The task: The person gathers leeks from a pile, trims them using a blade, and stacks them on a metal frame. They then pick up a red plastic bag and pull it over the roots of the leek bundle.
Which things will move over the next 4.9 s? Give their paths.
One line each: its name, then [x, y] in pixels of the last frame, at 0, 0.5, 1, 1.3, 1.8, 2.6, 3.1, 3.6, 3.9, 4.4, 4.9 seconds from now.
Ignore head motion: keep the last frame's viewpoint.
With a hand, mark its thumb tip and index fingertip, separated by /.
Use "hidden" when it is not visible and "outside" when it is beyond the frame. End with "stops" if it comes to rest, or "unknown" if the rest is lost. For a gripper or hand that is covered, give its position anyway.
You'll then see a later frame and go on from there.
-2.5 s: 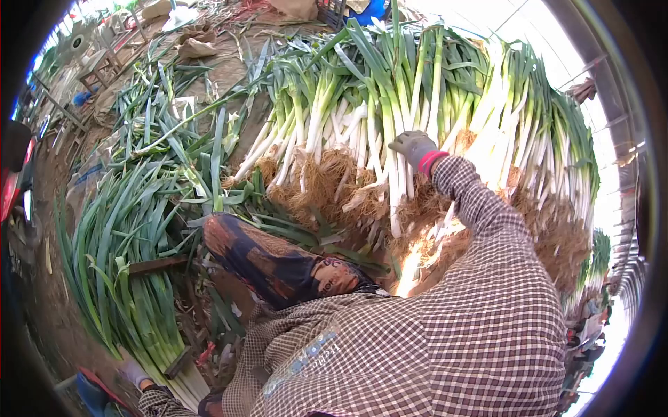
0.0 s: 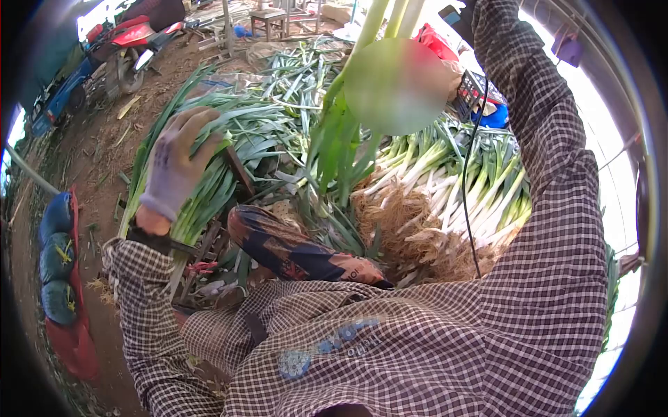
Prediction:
bunch of leeks: hidden [278, 96] [265, 151] [252, 155] [189, 147] [129, 238] [130, 239] [134, 235] [147, 212] [153, 206] [144, 222]

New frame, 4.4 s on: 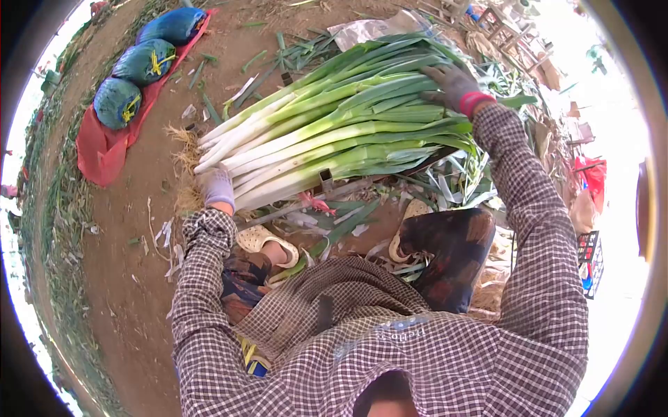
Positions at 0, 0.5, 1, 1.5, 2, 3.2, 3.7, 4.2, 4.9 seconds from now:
bunch of leeks: [329, 123] [310, 135] [299, 144] [310, 146] [325, 140] [303, 146] [297, 149] [316, 147] [339, 143]
left hand: [220, 174]/[215, 164] [218, 177]/[211, 166] [259, 205]/[248, 185] [265, 212]/[253, 189] [262, 211]/[255, 188] [263, 212]/[251, 188] [250, 206]/[239, 192] [244, 194]/[244, 188] [268, 182]/[267, 181]
right hand: [419, 97]/[421, 67] [422, 100]/[419, 79] [345, 147]/[339, 128] [356, 142]/[346, 125] [400, 135]/[399, 104] [362, 144]/[343, 133] [358, 158]/[345, 150] [358, 156]/[346, 149] [441, 142]/[425, 112]

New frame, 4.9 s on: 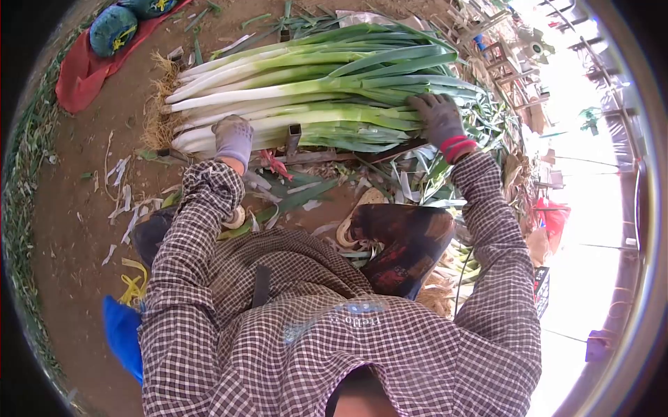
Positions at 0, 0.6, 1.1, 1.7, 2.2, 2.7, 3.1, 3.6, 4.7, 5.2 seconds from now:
bunch of leeks: [318, 104] [303, 105] [291, 98] [267, 103] [289, 101] [275, 91] hidden hidden hidden hidden
left hand: [235, 130]/[234, 129] [233, 133]/[228, 123] [235, 130]/[229, 123] [237, 137]/[232, 126] [225, 123]/[224, 113] [226, 122]/[225, 113] [226, 125]/[223, 113] [214, 112]/[212, 106] [210, 104]/[207, 108] [208, 106]/[209, 94]
right hand: [418, 129]/[411, 97] [416, 131]/[408, 92] [354, 104]/[348, 88] [304, 106]/[286, 95] [333, 104]/[333, 88] [308, 89]/[310, 76] [261, 96]/[246, 84] [247, 103]/[239, 99] [328, 78]/[326, 77] [314, 79]/[313, 78]

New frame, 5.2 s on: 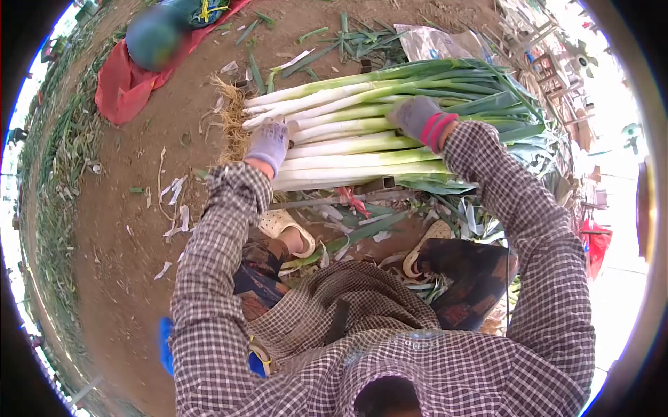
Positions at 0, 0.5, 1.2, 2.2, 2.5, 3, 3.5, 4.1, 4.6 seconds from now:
left hand: [285, 144]/[285, 130] [291, 135]/[284, 119] [296, 119]/[293, 100] [308, 115]/[306, 103] [316, 113]/[315, 107] [321, 110]/[319, 107] [301, 108]/[303, 103] [167, 155]/[158, 149] [271, 102]/[268, 96]
right hand: [402, 122]/[399, 120] [370, 104]/[371, 87] [383, 119]/[386, 89] [373, 105]/[379, 96] [371, 104]/[378, 94] [373, 105]/[378, 94] [374, 109]/[373, 89] [369, 105]/[370, 89] [370, 96]/[367, 84]

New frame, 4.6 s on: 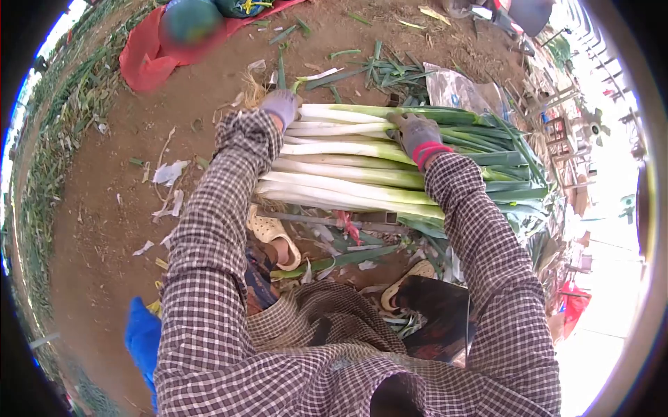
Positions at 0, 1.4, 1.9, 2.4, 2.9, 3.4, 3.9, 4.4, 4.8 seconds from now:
left hand: [295, 112]/[293, 105] [308, 155]/[319, 142] [310, 142]/[318, 135] [316, 143]/[331, 112] [356, 127]/[372, 102] [354, 134]/[365, 97] [384, 135]/[383, 96] [477, 222]/[490, 201] [443, 279]/[455, 272]
right hand: [392, 131]/[391, 118] [373, 139]/[375, 127] [381, 154]/[374, 118] [385, 146]/[375, 117] [379, 139]/[378, 118] [466, 222]/[479, 191] [444, 380]/[443, 379] [450, 368]/[450, 366] [467, 376]/[463, 378]

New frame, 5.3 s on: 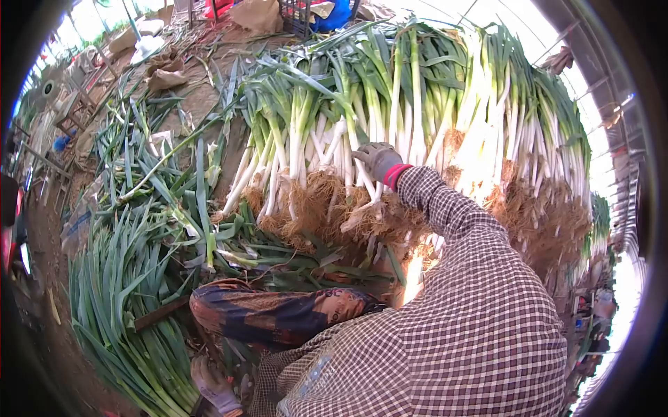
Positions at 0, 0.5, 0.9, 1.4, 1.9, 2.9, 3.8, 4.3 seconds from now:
bunch of leeks: [384, 127] [385, 121] [379, 124] [380, 130] [366, 129] [286, 149] [258, 177] [264, 177]
left hand: [214, 368]/[205, 359] [212, 383]/[205, 374] [212, 376]/[206, 369] [205, 382]/[199, 375] [200, 360]/[191, 350] [299, 208]/[308, 206] [264, 214]/[268, 213] [269, 224]/[267, 218]
right hand: [370, 163]/[356, 153] [385, 127]/[403, 116] [371, 138]/[387, 132] [369, 128]/[375, 124] [354, 133]/[357, 127] [331, 139]/[336, 135] [311, 245]/[322, 239] [278, 202]/[280, 206]

